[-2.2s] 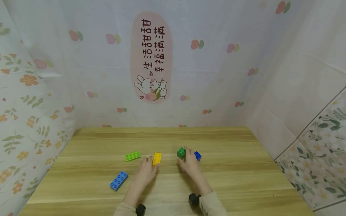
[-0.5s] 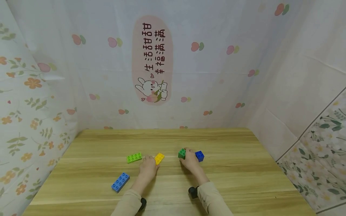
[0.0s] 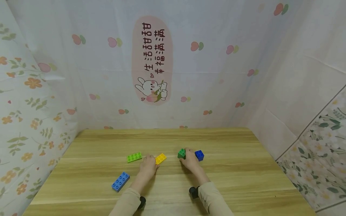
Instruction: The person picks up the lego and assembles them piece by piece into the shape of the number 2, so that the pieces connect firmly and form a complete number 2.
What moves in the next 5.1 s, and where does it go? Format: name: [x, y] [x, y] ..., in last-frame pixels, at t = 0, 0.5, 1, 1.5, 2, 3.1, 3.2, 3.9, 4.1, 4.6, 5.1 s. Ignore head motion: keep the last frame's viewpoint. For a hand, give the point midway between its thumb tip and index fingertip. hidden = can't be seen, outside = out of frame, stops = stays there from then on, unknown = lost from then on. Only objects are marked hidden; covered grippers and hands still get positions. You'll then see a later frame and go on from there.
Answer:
yellow lego plate: [159, 159] [161, 158] [164, 158] [166, 159] [167, 160] [166, 160] [166, 160] [166, 160] [165, 161] [167, 160] [168, 158]
dark green square lego brick: [182, 154] [182, 151] [181, 149] [181, 148] [181, 149] [171, 150] [170, 151] [166, 153] [165, 154] stops
right hand: [184, 155] [183, 152] [183, 151] [182, 150] [182, 150] [171, 152] [171, 152] [167, 154] [166, 156] stops

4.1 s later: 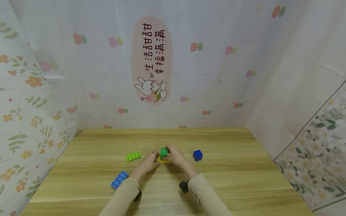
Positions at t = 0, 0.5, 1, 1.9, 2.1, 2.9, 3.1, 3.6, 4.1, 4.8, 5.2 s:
left hand: [162, 161] [162, 161] [162, 161] [163, 160] [163, 160] [162, 160] [161, 160] [148, 150] [135, 153] [131, 159] [131, 159]
right hand: [165, 155] [164, 157] [163, 158] [164, 159] [164, 159] [170, 160] stops

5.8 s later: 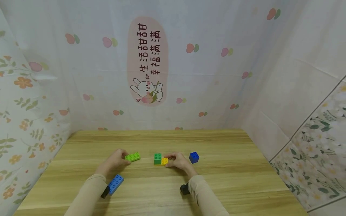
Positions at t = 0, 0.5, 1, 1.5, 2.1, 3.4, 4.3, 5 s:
lime green lego plate: [132, 157] [138, 152] [141, 149] [145, 147] [150, 146] [159, 150] [161, 154] [161, 155]
left hand: [130, 161] [136, 156] [140, 154] [143, 151] [148, 148] [158, 153] [159, 156] [159, 158]

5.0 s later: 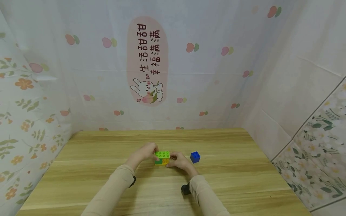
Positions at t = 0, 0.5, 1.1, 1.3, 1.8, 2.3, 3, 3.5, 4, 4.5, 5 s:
dark blue square lego brick: [195, 157] [195, 157] [195, 157] [195, 157] [195, 157] [195, 157] [195, 157] [195, 156] [195, 157] [189, 152] [180, 148]
right hand: [167, 162] [167, 163] [167, 163] [168, 163] [172, 156] [183, 152] [198, 151] [197, 158] [197, 160] [193, 155] [182, 151]

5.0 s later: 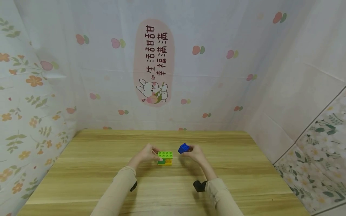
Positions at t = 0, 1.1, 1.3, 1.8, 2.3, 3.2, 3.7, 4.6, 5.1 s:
dark blue square lego brick: [183, 149] [173, 148] [172, 148] [171, 150] stops
right hand: [185, 152] [174, 150] [173, 151] [172, 153] [171, 154] [169, 156] stops

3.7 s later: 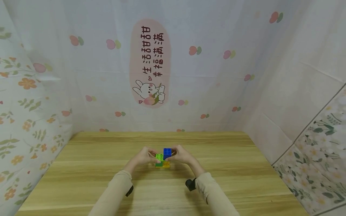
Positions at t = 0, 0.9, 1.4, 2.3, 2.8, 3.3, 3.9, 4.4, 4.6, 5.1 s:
left hand: [160, 158] [161, 158] [161, 159] [161, 158] [161, 158] [161, 158] [158, 157] [151, 158] [147, 158] [135, 168]

